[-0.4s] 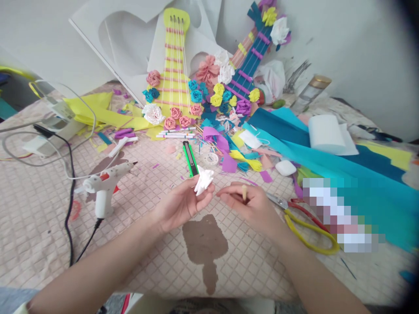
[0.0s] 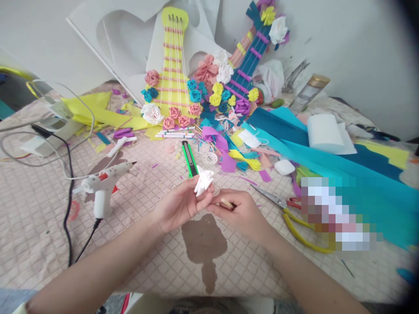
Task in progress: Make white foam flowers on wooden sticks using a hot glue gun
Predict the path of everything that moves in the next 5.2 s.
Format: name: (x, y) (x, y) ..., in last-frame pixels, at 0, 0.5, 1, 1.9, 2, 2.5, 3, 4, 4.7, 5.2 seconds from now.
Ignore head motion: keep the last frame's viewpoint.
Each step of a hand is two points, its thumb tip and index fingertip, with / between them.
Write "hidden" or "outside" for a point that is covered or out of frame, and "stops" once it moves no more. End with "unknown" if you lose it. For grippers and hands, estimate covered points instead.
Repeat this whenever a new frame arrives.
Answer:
white foam flower: (204, 181) (208, 184) (209, 189) (210, 191) (210, 190) (212, 192) (217, 205) (218, 209) (216, 209) (219, 213)
wooden stick: (227, 204) (244, 188) (261, 173) (252, 193) (249, 193) (242, 187) (238, 198) (242, 199) (268, 175) (244, 188)
left hand: (200, 181)/(207, 179) (204, 184)/(206, 181) (206, 188)/(207, 184) (208, 189)/(208, 185) (208, 189)/(208, 185) (209, 190)/(213, 187) (214, 198)/(223, 200) (215, 202)/(225, 196) (216, 201)/(225, 194) (218, 204)/(224, 193)

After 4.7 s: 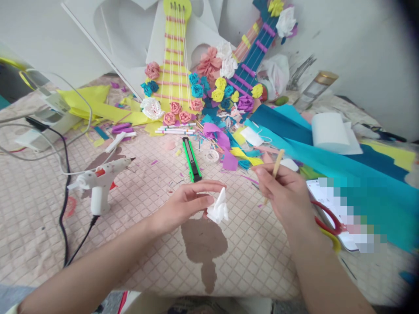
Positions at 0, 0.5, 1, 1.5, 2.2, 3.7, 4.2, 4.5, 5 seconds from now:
white foam flower: (218, 208) (221, 212) (219, 206) (218, 198) (220, 202) (215, 208) (214, 202) stops
wooden stick: (274, 174) (247, 187) (255, 176) (249, 189) (246, 203) (236, 194) (237, 190) (219, 196) (221, 193)
left hand: (218, 201)/(227, 193) (220, 203)/(226, 192) (217, 198)/(225, 188) (215, 194)/(220, 193) (216, 198)/(222, 198) (221, 208)/(218, 206) (218, 200)/(215, 200) (213, 198)/(215, 196) (213, 196)/(219, 193)
right hand: (256, 171)/(253, 172) (229, 187)/(231, 194) (234, 183)/(241, 188) (230, 189)/(230, 195) (222, 201)/(219, 196) (219, 208)/(226, 211) (226, 193)/(218, 190) (223, 195)/(214, 185) (223, 192)/(218, 188)

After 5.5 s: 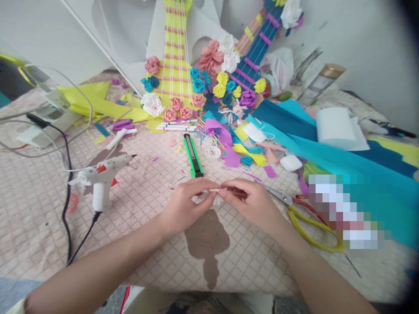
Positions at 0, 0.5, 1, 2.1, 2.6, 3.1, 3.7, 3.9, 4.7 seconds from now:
white foam flower: (216, 197) (217, 196) (216, 196) (214, 199) (214, 195) (213, 197) (211, 196) (212, 194) (214, 188)
left hand: (215, 194)/(223, 192) (215, 195)/(223, 191) (216, 193)/(220, 190) (213, 191)/(217, 190) (214, 193)/(217, 188) (214, 194)/(218, 193) (211, 188)/(213, 192) (211, 187)/(212, 191) (216, 192)/(219, 189)

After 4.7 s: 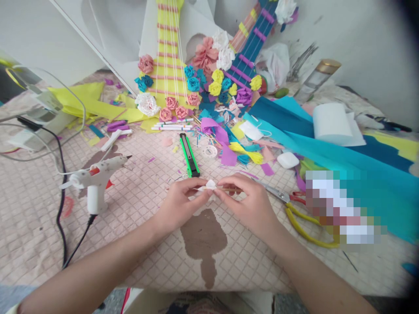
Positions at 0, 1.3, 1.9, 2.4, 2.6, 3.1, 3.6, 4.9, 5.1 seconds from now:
white foam flower: (209, 188) (209, 191) (207, 190) (207, 185) (208, 184) (213, 191) (213, 193) stops
wooden stick: (226, 189) (225, 190) (222, 188) (224, 181) (234, 178) hidden hidden hidden hidden
left hand: (212, 192)/(215, 189) (211, 190)/(211, 191) (210, 184)/(208, 187) (210, 183)/(209, 181) (213, 186)/(210, 181) (217, 196)/(216, 185) (218, 199)/(216, 189) (220, 201)/(214, 195) (219, 201)/(214, 195)
right hand: (219, 191)/(217, 189) (217, 193)/(215, 192) (222, 189)/(217, 190) (232, 185)/(229, 185) (238, 180)/(236, 178) (225, 187)/(221, 188) (222, 190)/(219, 189) stops

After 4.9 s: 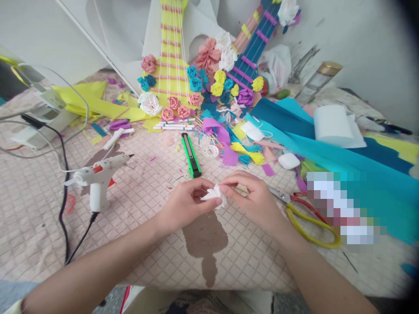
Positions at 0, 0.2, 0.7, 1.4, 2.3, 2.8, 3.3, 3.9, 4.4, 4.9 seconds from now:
white foam flower: (215, 194) (215, 194) (213, 188) (207, 183) (210, 188) (210, 192) (212, 194) (212, 193) (212, 198) (213, 198)
wooden stick: hidden hidden (230, 183) (237, 181) (221, 184) (219, 186) (214, 189) (230, 189) stops
left hand: (221, 200)/(216, 194) (220, 200)/(215, 194) (218, 193)/(216, 184) (214, 185)/(210, 181) (214, 191)/(213, 184) (213, 187)/(212, 189) (213, 191)/(213, 193) (214, 192)/(213, 187) (211, 190)/(212, 192) (210, 193)/(212, 192)
right hand: (222, 188)/(221, 190) (221, 188)/(221, 191) (234, 185)/(233, 182) (243, 183)/(243, 187) (231, 185)/(222, 185) (227, 188)/(219, 188) (219, 191)/(218, 196) (219, 187)/(219, 189) (218, 190)/(220, 196) (218, 190)/(220, 198)

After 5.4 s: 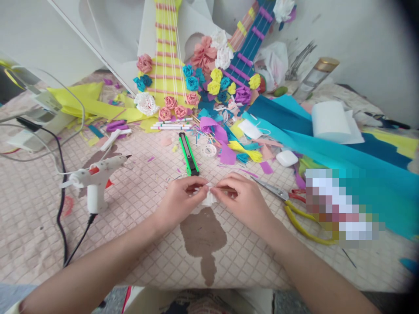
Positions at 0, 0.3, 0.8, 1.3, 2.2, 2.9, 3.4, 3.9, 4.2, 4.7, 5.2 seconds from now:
white hot glue gun: (98, 175) (98, 175) (98, 175) (98, 175) (98, 175) (98, 175) (99, 175) (156, 230) (180, 233) (181, 230) (180, 229)
left hand: (209, 187)/(210, 189) (209, 189)/(212, 188) (209, 188)/(209, 190) (211, 187)/(209, 179) (208, 187)/(212, 183) (112, 206)/(80, 198) (111, 189)/(98, 205) (155, 232)/(155, 227) (172, 234)/(175, 229) (175, 234)/(174, 233) (173, 234)/(172, 236)
right hand: (214, 189)/(216, 193) (217, 189)/(216, 195) (214, 192)/(213, 195) (217, 191)/(215, 195) (217, 189)/(215, 195) (220, 188)/(222, 198) (218, 189)/(223, 198) (216, 190)/(221, 199) (215, 190)/(217, 198) stops

